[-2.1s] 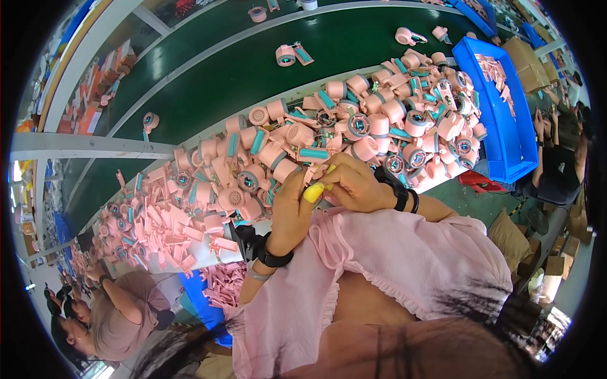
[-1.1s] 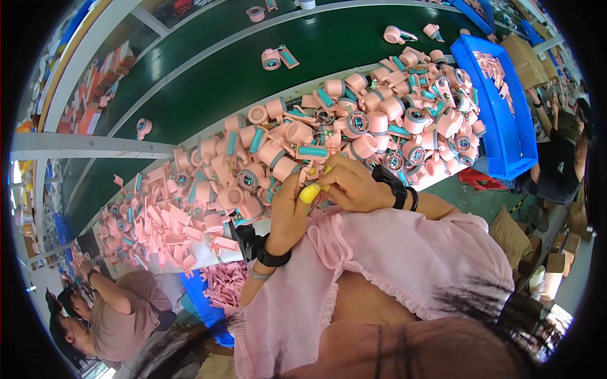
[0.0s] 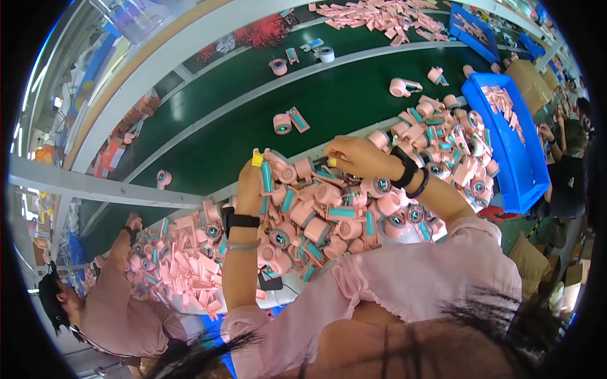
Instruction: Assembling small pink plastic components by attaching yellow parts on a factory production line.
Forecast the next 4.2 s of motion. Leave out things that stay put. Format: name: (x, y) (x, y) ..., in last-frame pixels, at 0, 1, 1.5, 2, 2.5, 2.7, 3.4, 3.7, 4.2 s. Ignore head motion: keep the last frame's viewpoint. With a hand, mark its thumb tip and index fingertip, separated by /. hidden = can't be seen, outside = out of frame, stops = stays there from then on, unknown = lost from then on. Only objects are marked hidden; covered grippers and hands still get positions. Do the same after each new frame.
pink mini fan assembly: (272, 172) (195, 162) stops
pink mini fan assembly: (289, 121) (284, 181) (308, 214) (315, 238) (320, 245) (324, 244) (327, 237) stops
left hand: (254, 151)/(269, 157) (293, 196)/(265, 181) (313, 227)/(296, 211) (313, 246)/(300, 218) (311, 237)/(314, 220) (316, 241)/(316, 219) (327, 253)/(322, 221) (327, 254)/(322, 226) (333, 248)/(331, 236)
right hand: (337, 161)/(329, 155) (292, 163)/(281, 158) (334, 212)/(330, 208) (342, 239)/(339, 237) (343, 228)/(338, 225) (345, 232)/(340, 229) (345, 240)/(338, 238) stops

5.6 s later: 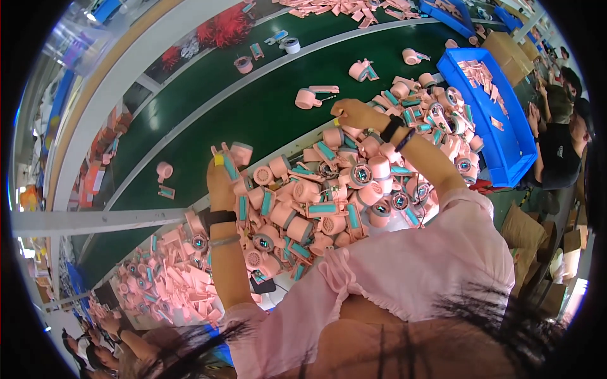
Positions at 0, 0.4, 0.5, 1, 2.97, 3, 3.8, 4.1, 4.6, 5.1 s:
pink mini fan assembly: (232, 159) (176, 207) stops
pink mini fan assembly: (313, 97) (307, 100) (306, 100) (294, 139) (305, 249) (305, 248) (300, 243) stops
left hand: (218, 156)/(226, 151) (246, 180)/(252, 173) (254, 191)/(261, 183) (271, 210)/(257, 193) (293, 241)/(289, 227) (294, 241)/(290, 227) (298, 241)/(294, 227) (295, 241)/(295, 226) (295, 241)/(295, 226) (298, 245)/(296, 226)
right hand: (339, 119)/(333, 113) (323, 111)/(325, 109) (320, 103)/(321, 103) (304, 120)/(288, 111) (330, 239)/(313, 237) (329, 236)/(312, 234) (326, 223)/(317, 216) (324, 223)/(317, 217) (322, 233)/(317, 228) (321, 239)/(314, 234)

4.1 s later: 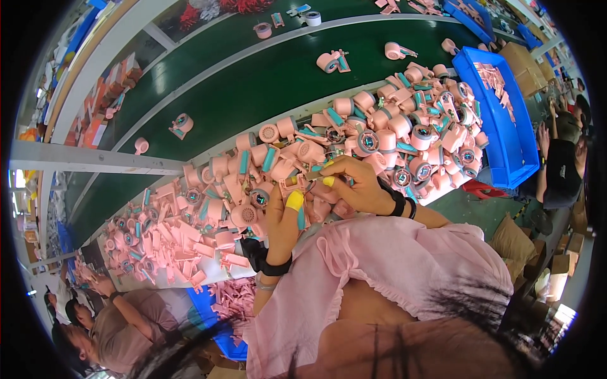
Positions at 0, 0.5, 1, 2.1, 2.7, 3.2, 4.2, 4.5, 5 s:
left hand: (296, 196)/(298, 181) (296, 196)/(298, 182) (298, 202)/(298, 183) (306, 206)/(305, 181) (307, 206)/(304, 181) (307, 205)/(304, 181) (306, 205)/(303, 181) (309, 205)/(304, 180) (314, 207)/(311, 181)
right hand: (328, 181)/(323, 172) (326, 190)/(322, 182) (323, 195)/(318, 188) (322, 198)/(317, 192) (323, 200)/(318, 195) (322, 200)/(318, 194) (325, 198)/(319, 194) stops

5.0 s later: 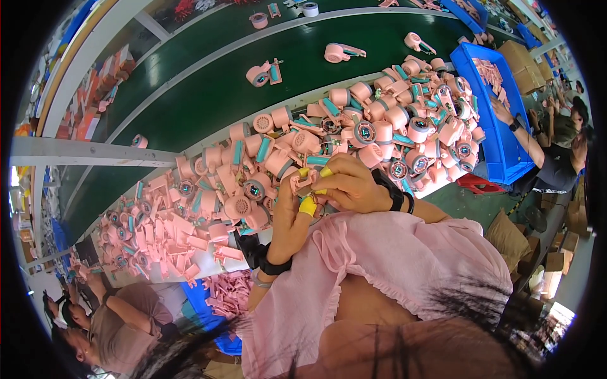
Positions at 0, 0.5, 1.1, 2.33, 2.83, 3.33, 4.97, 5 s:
pink mini fan assembly: (305, 189) (306, 190) (306, 190) (304, 193) (303, 195) (303, 194) (290, 188) (282, 186)
left hand: (310, 198)/(307, 171) (309, 200)/(309, 176) (309, 193)/(312, 175) (293, 187)/(307, 173) (292, 189)/(302, 173) (290, 188)/(301, 171) (281, 179)/(285, 166) (276, 175)/(282, 163)
right hand: (324, 191)/(317, 186) (322, 191)/(317, 185) (327, 188)/(318, 186) (319, 188)/(316, 182) (318, 188)/(316, 181) (318, 187)/(316, 180) (315, 175)/(304, 168) (315, 175)/(302, 167)

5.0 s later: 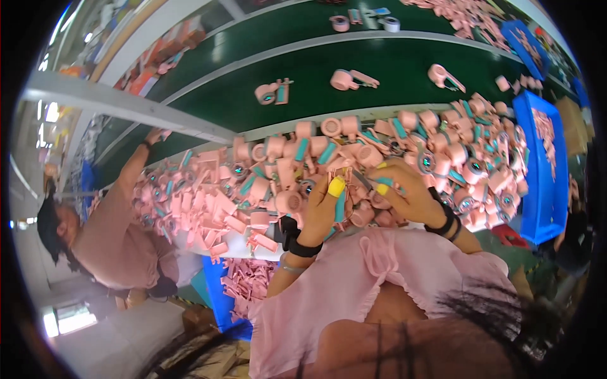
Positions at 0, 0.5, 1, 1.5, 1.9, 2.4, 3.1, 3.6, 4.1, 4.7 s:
pink mini fan assembly: (346, 198) (261, 125) (215, 100) (205, 108) stops
pink mini fan assembly: (272, 93) (272, 93) (272, 93) (229, 94) (229, 103) (322, 167) (338, 210) (351, 222) (358, 214) (359, 206)
left hand: (337, 184)/(344, 173) (246, 117)/(264, 119) (218, 104)/(214, 105) (264, 101)/(257, 95) (261, 97)/(260, 96) (328, 188)/(338, 158) (330, 209)/(335, 172) (351, 234)/(356, 187) (350, 215)/(355, 181) (345, 188)/(353, 172)
right hand: (377, 194)/(368, 184) (290, 279)/(272, 261) (337, 225)/(319, 200) (345, 200)/(333, 182) (352, 193)/(342, 183) (344, 161)/(340, 143) (374, 218)/(359, 205) (375, 235)/(365, 231) (372, 223)/(368, 217) (377, 194)/(375, 186)

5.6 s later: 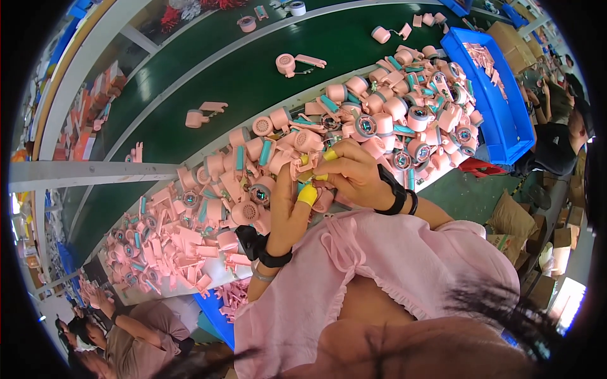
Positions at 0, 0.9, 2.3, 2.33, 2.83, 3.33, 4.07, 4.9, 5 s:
pink mini fan assembly: (307, 178) (301, 184) (182, 111) stops
pink mini fan assembly: (203, 115) (203, 115) (176, 125) (179, 122) (213, 125) (253, 144) (261, 153) (261, 158) (261, 159)
left hand: (309, 190)/(306, 160) (304, 183)/(302, 163) (184, 116)/(181, 111) (183, 114)/(178, 109) (222, 131)/(219, 105) (261, 151)/(265, 146) (281, 167)/(278, 141) (283, 173)/(280, 145) (285, 170)/(282, 144)
right hand: (322, 176)/(318, 171) (321, 174)/(316, 174) (257, 131)/(253, 129) (258, 131)/(254, 129) (252, 131)/(248, 133) (305, 143)/(296, 135) (297, 159)/(290, 151) stops

